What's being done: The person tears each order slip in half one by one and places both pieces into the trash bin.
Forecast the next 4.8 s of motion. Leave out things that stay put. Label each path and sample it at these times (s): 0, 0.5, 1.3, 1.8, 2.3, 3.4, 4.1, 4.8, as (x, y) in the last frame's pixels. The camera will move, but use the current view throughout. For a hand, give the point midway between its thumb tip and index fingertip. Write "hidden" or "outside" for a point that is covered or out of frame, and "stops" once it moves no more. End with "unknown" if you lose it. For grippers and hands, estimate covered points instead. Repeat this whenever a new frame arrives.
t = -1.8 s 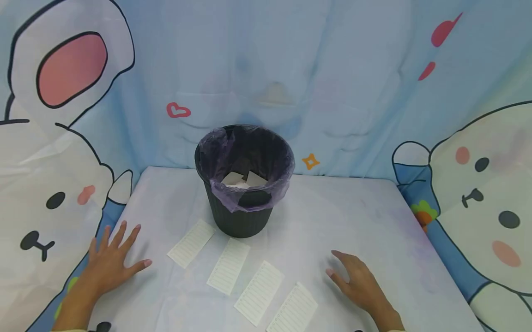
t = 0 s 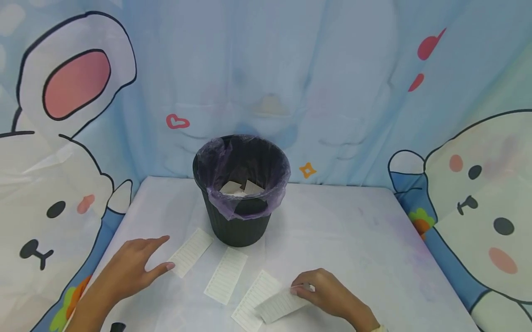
white lined order slip: (282, 303) (252, 277) (242, 267) (240, 265) (240, 267) (241, 272) (242, 269) (245, 269)
left hand: (190, 250) (230, 253) (251, 261) (251, 262) (251, 262) (252, 260) (254, 255) (256, 253)
right hand: (305, 286) (283, 264) (264, 259) (263, 256) (256, 255) (258, 255) (259, 251) (261, 249)

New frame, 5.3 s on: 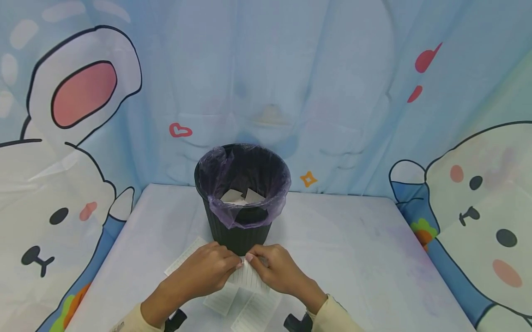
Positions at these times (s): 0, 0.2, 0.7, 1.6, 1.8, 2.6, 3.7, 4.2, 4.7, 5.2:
white lined order slip: (246, 278) (247, 277) (247, 277) (249, 275) (250, 275) (253, 273) (255, 271) (256, 269) stops
right hand: (261, 256) (261, 256) (261, 256) (263, 254) (264, 253) (266, 251) (269, 248) stops

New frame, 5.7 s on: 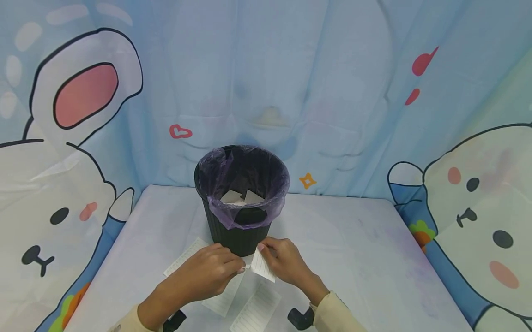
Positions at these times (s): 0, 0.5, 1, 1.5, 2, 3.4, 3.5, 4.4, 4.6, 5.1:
white lined order slip: (258, 267) (259, 264) (260, 263) (263, 261) (269, 260) (270, 189) (270, 186) (255, 199) stops
left hand: (257, 267) (257, 268) (258, 268) (259, 266) (259, 266) (241, 183) (241, 177) (243, 172) (245, 172) (248, 173)
right hand: (273, 246) (276, 244) (277, 243) (281, 240) (281, 241) (289, 173) (288, 169) (287, 167) (291, 169) (301, 174)

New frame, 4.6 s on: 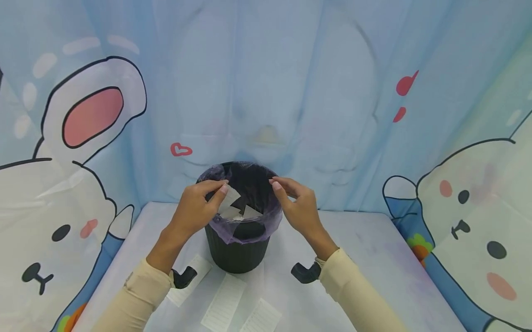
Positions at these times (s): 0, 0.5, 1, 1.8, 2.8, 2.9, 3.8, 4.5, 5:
white lined slip half: (229, 198) (233, 204) (232, 210) (232, 210) (232, 210) (232, 210) hidden hidden hidden
left hand: (243, 185) (245, 186) (247, 189) (219, 213) (204, 253) (204, 254) (208, 255) (210, 255) (213, 256)
right hand: (287, 181) (297, 186) (301, 191) (287, 248) (271, 307) (271, 308) (271, 311) (275, 315) (276, 311)

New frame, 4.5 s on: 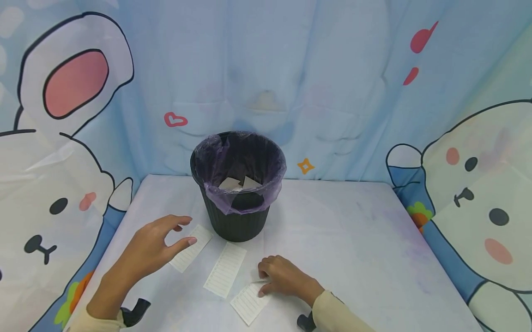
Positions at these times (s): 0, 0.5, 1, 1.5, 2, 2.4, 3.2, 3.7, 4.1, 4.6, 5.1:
white lined order slip: (252, 299) (251, 298) (250, 292) (236, 273) (226, 261) (219, 254) (225, 252) (227, 251) (231, 252) stops
left hand: (209, 229) (212, 230) (217, 232) (227, 239) (241, 245) (248, 247) (246, 244) stops
right hand: (275, 282) (276, 278) (274, 273) (267, 265) (262, 254) (255, 249) (256, 247) (253, 242) (254, 240) stops

